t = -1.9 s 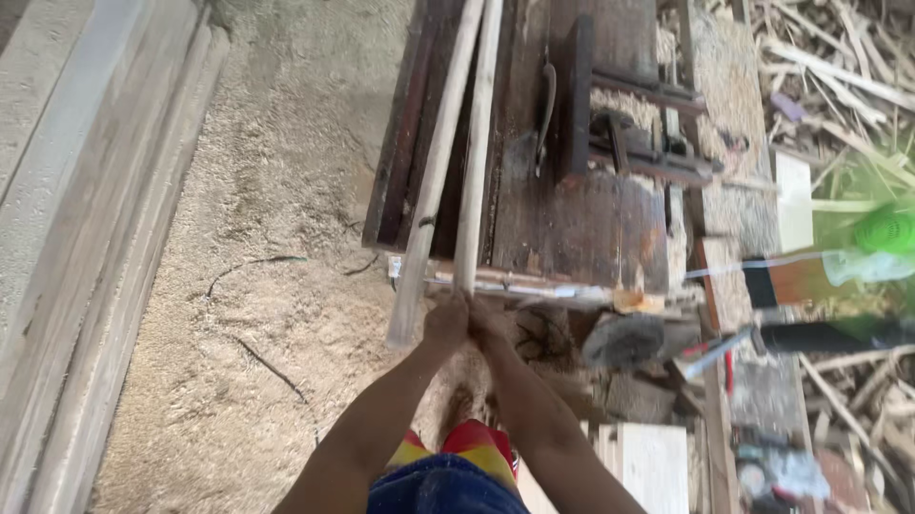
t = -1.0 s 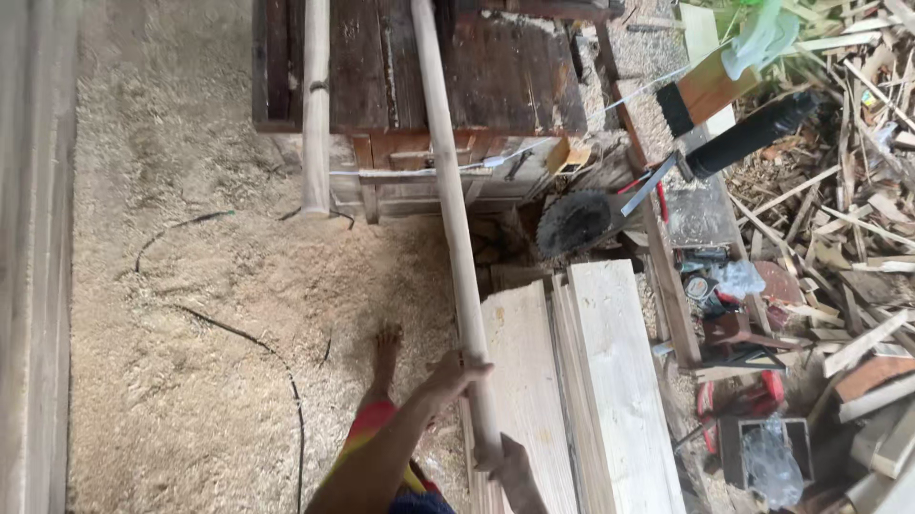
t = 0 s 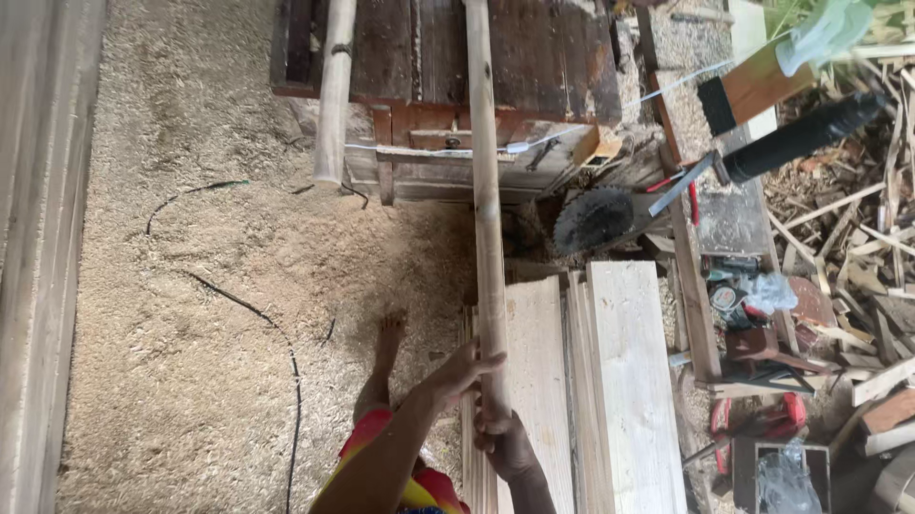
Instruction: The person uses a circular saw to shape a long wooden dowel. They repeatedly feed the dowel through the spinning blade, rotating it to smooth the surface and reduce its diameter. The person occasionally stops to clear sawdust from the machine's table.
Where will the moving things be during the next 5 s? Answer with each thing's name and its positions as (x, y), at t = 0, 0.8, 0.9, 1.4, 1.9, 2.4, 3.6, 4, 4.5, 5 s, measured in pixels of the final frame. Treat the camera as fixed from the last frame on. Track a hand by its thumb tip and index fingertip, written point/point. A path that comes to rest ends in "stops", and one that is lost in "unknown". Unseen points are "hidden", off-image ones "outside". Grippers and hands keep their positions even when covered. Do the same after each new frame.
long pale wooden dowel: (488, 207) (481, 196) (477, 199) (475, 188) (479, 184) (482, 169) (478, 147) (477, 150) (476, 127) (470, 116)
left hand: (509, 361)/(493, 336) (501, 337)/(494, 318) (501, 337)/(485, 319) (497, 317)/(481, 303) (494, 309)/(492, 295) (494, 310)/(487, 295) (502, 280)/(489, 277) (495, 267)/(492, 254) (494, 250)/(488, 243) (498, 230)/(488, 225)
right hand: (505, 402)/(479, 393) (484, 390)/(484, 367) (473, 383)/(487, 372) (463, 375)/(482, 364) (485, 366)/(474, 354) (507, 332)/(480, 341) (492, 312)/(486, 319) (505, 300)/(480, 302) (479, 305)/(481, 300) (478, 290)/(479, 294)

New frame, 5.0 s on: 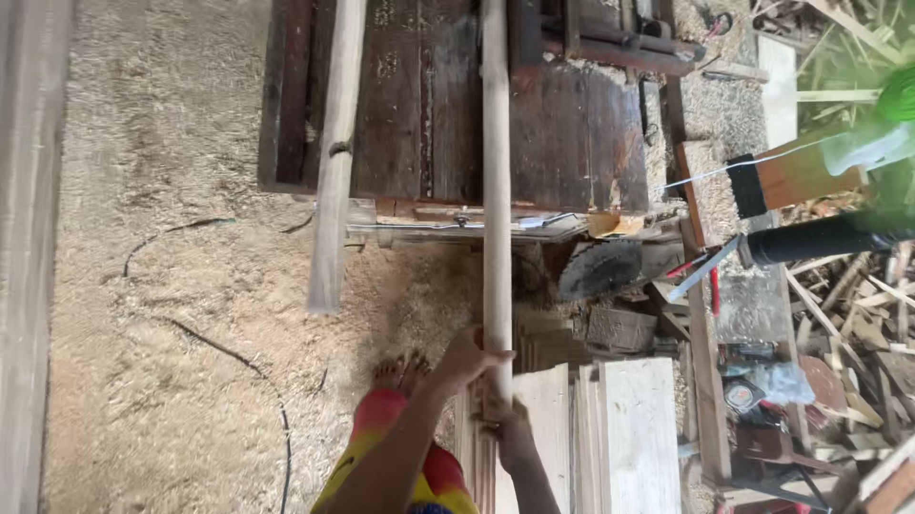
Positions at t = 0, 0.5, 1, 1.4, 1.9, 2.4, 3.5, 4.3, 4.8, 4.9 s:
long pale wooden dowel: (496, 197) (496, 182) (499, 182) (500, 175) (498, 165) (494, 158) (496, 166) (495, 164) (487, 160) (487, 155)
left hand: (516, 350)/(504, 328) (518, 322)/(496, 311) (517, 318)/(504, 304) (508, 320)/(498, 292) (503, 305)/(497, 283) (503, 292)/(505, 277) (499, 279)/(501, 276) (517, 280)/(506, 278) (504, 268)/(502, 261) (509, 263)/(494, 263)
right hand: (485, 399)/(483, 389) (480, 375)/(484, 365) (478, 379)/(486, 364) (488, 374)/(480, 361) (502, 343)/(484, 337) (493, 343)/(488, 334) (500, 337)/(491, 326) (493, 315)/(488, 311) (492, 311)/(480, 301) (486, 309)/(475, 302)

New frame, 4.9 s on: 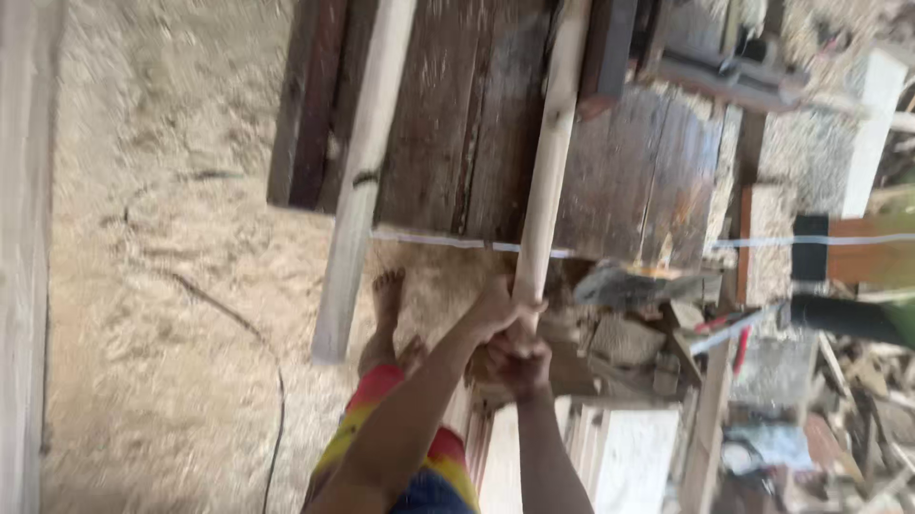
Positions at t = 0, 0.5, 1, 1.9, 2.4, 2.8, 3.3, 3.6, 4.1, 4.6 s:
long pale wooden dowel: (548, 164) (556, 155) (557, 150) (562, 134) (613, 84) (544, 57) (391, 234) (492, 368) outside (527, 431)
left hand: (545, 303)/(527, 292) (537, 291)/(539, 287) (551, 288)/(535, 290) (549, 254)/(530, 249) (610, 200)/(562, 185) (542, 145)/(531, 142) outside/(279, 467) outside/(341, 461) (430, 507)/(470, 483) (534, 402)/(545, 409)
right hand: (509, 347)/(498, 333) (523, 324)/(514, 310) (530, 318)/(522, 308) (542, 272)/(524, 265) (598, 258)/(577, 257) (463, 335)/(411, 344) (401, 179)/(382, 170) (422, 441)/(417, 369) outside outside

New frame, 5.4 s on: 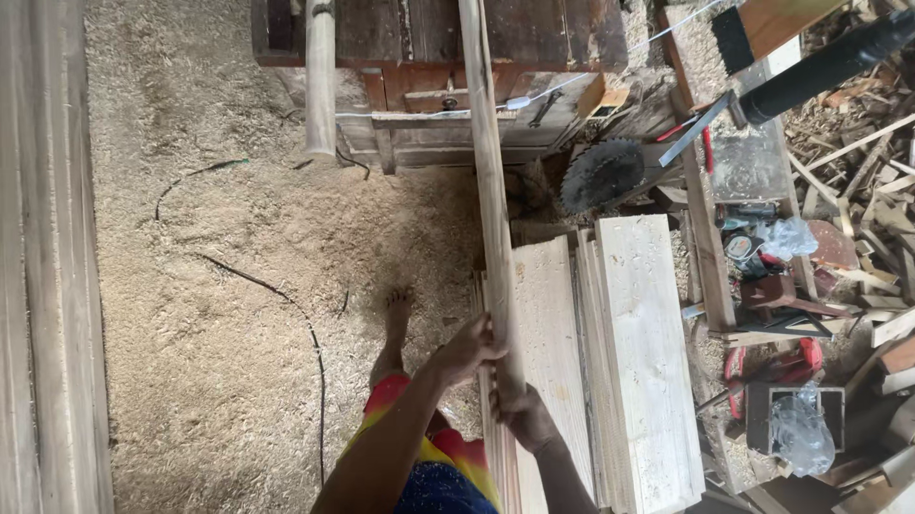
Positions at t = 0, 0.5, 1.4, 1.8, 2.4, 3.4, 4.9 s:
long pale wooden dowel: (492, 197) (487, 192) (486, 189) (485, 183) (488, 180) (485, 187) (474, 149)
left hand: (514, 348)/(503, 310) (519, 336)/(491, 305) (519, 302)/(504, 297) (515, 292)/(504, 285) (509, 280)/(498, 267) (507, 260)/(500, 250) (513, 268)/(486, 263)
right hand: (503, 403)/(491, 378) (485, 385)/(508, 371) (488, 362)/(501, 355) (497, 360)/(497, 339) (498, 345)/(485, 321) (497, 346)/(497, 334) (477, 338)/(494, 322)

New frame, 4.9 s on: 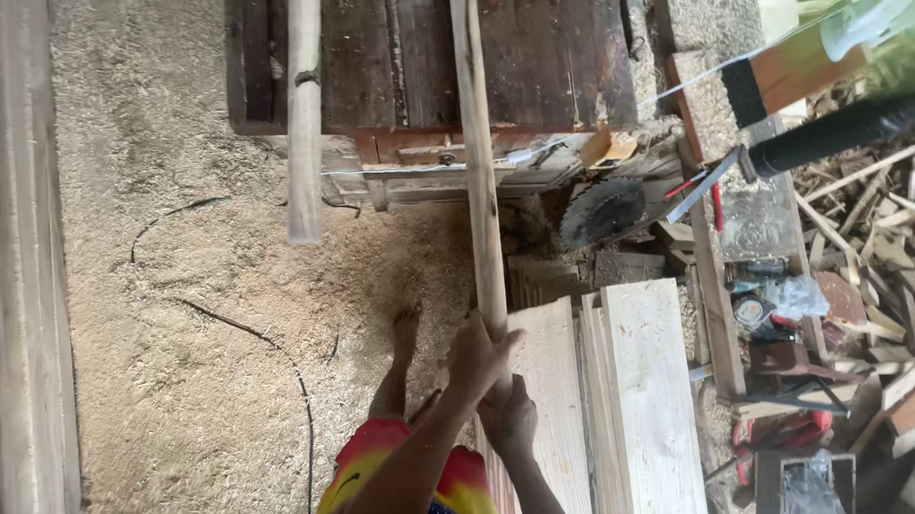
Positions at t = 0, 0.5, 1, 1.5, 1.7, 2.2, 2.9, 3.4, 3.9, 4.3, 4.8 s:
long pale wooden dowel: (482, 193) (487, 188) (489, 189) (492, 187) (489, 178) (492, 167) (486, 170) (490, 181) (486, 172) (488, 172) (492, 165)
left hand: (522, 331)/(492, 321) (523, 322)/(506, 314) (504, 311)/(511, 298) (508, 304)/(507, 292) (513, 303)/(513, 289) (500, 283)/(497, 281) (494, 275)/(498, 266) (508, 293)/(494, 280) (507, 281)/(496, 272) (513, 293)/(498, 284) (503, 274)/(495, 264)
right hand: (479, 400)/(498, 379) (486, 381)/(518, 357) (511, 365)/(484, 363) (503, 369)/(494, 357) (512, 350)/(486, 352) (500, 342)/(489, 330) (500, 350)/(488, 343) (516, 357)/(503, 358) (494, 361)/(488, 334) (495, 361)/(493, 328) (501, 353)/(491, 306)

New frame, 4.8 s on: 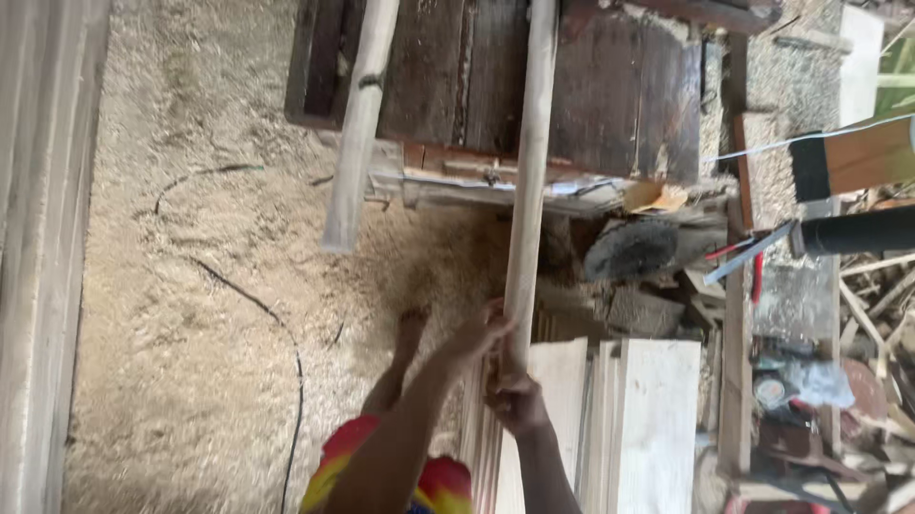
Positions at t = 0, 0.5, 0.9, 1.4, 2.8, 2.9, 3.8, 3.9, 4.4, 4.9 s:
long pale wooden dowel: (530, 188) (525, 163) (520, 143) (523, 138) (525, 141) (519, 137) (523, 128) (522, 114) (520, 120) (520, 127)
left hand: (522, 307)/(514, 290) (528, 296)/(509, 277) (532, 284)/(511, 277) (511, 271)/(526, 267) (518, 268)/(524, 261) (525, 267)/(516, 259) (542, 263)/(513, 253) (537, 244)/(506, 227) (536, 251)/(508, 245) (526, 245)/(521, 235)
right hand: (506, 388)/(503, 334) (495, 348)/(498, 349) (486, 340)/(520, 321) (512, 331)/(495, 315) (507, 304)/(493, 297) (510, 306)/(496, 306) (496, 309)/(512, 295) (495, 298)/(498, 287) (492, 296)/(508, 290) (516, 289)/(502, 288)

